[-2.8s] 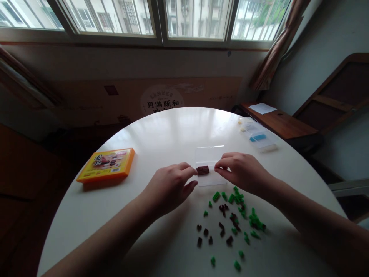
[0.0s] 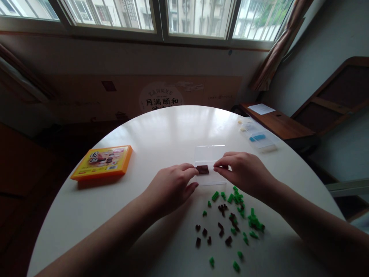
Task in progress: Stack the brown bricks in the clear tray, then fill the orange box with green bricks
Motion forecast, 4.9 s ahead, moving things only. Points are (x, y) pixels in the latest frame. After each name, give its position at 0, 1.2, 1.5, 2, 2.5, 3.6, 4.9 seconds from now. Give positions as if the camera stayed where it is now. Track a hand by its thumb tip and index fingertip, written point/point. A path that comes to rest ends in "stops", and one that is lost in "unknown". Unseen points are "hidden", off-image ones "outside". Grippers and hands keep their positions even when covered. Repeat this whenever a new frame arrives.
left hand: (195, 184)/(199, 177) (183, 159)/(174, 170) (182, 159)/(174, 170) (180, 161)/(173, 173) (180, 160)/(172, 172) (177, 175)/(175, 180) (175, 173)/(173, 178)
right hand: (217, 168)/(215, 170) (236, 201)/(231, 209) (230, 204)/(226, 209) (234, 191)/(229, 198) (241, 178)/(234, 181) (277, 198)/(265, 193) (277, 193)/(266, 191)

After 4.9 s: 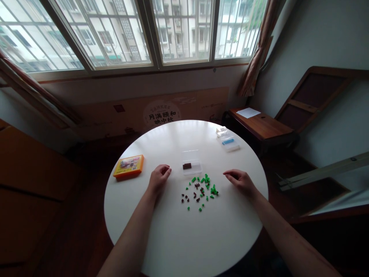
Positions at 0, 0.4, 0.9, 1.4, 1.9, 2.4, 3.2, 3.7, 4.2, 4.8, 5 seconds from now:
left hand: (171, 169)/(170, 172) (170, 169)/(170, 171) (172, 170)/(171, 171) (173, 171)/(174, 172) (188, 186)/(190, 188) (187, 186)/(190, 187) (193, 195)/(196, 195) (193, 197)/(196, 196) (194, 196)/(194, 196) (193, 197)/(197, 197) (193, 198)/(195, 198)
right hand: (227, 176)/(224, 175) (225, 178)/(222, 178) (223, 182)/(220, 182) (224, 182)/(219, 174) (205, 189)/(197, 187) (206, 195)/(197, 193) (206, 193)/(198, 190) (207, 194)/(197, 192) (202, 192)/(197, 189) stops

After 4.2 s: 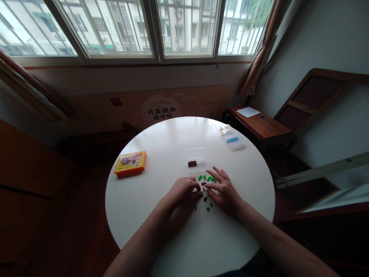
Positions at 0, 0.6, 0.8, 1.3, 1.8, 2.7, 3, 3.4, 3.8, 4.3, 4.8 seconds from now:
small brown brick: (201, 191) (201, 191) (202, 192) (187, 172) (182, 168) (190, 167) hidden hidden hidden hidden hidden
small brown brick: hidden hidden hidden hidden hidden hidden hidden hidden (202, 189) (202, 186) (204, 164)
left hand: (200, 194)/(200, 194) (200, 195)/(203, 195) (200, 196)/(202, 196) (187, 173)/(189, 174) (181, 168)/(183, 168) (187, 174)/(191, 168) (186, 173)/(190, 168) (184, 170)/(188, 167) (183, 169)/(186, 164) (179, 166)/(179, 161) (184, 165)/(180, 159)
right hand: (209, 190)/(204, 187) (208, 191)/(203, 190) (208, 191)/(203, 190) (208, 191)/(204, 190) (209, 192)/(204, 190) (209, 192)/(203, 190) (208, 189)/(204, 189) (206, 189)/(202, 188) (205, 191)/(203, 192) (204, 187)/(202, 187) (204, 163)/(203, 163)

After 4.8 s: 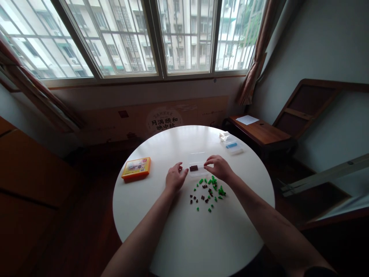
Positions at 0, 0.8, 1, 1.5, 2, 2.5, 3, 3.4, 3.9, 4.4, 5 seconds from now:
small brown brick: (205, 167) (200, 168) (200, 167) (199, 167) (198, 167) (198, 168) (198, 168) (198, 168) (198, 168) (197, 167) hidden
left hand: (186, 169)/(182, 163) (184, 163)/(185, 161) (187, 166)/(187, 163) (190, 168)/(190, 167) stops
right hand: (205, 166)/(204, 166) (201, 167)/(200, 167) (203, 167)/(201, 168) (203, 168)/(198, 167) (203, 168)/(199, 168) (203, 169)/(198, 168) (202, 169)/(198, 168) (203, 169)/(198, 169) (203, 169)/(198, 168) (205, 172)/(200, 173) (207, 195)/(203, 200)

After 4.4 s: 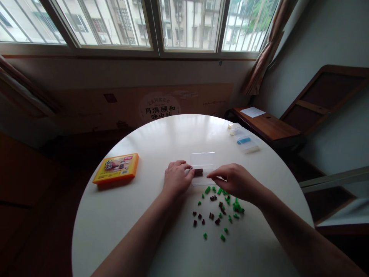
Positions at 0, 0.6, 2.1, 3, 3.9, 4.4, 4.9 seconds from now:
small brown brick: (210, 215) (211, 217) (208, 174) (207, 173) (205, 171) stops
right hand: (215, 179)/(207, 179) (218, 215)/(212, 222) (211, 175)/(207, 176) (209, 171)/(209, 172) (207, 171)/(207, 172) stops

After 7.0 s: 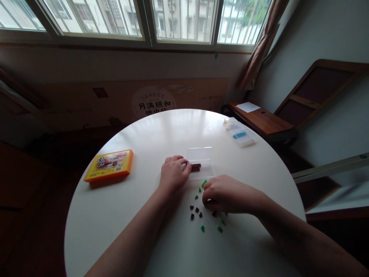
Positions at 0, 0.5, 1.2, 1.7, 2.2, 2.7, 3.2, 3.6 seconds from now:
small brown brick: (205, 204) (204, 188) (204, 168) (205, 169) (203, 166) stops
right hand: (212, 204)/(214, 209) (208, 189)/(206, 192) (208, 168)/(203, 169) (206, 169)/(207, 170) (204, 165)/(204, 166) stops

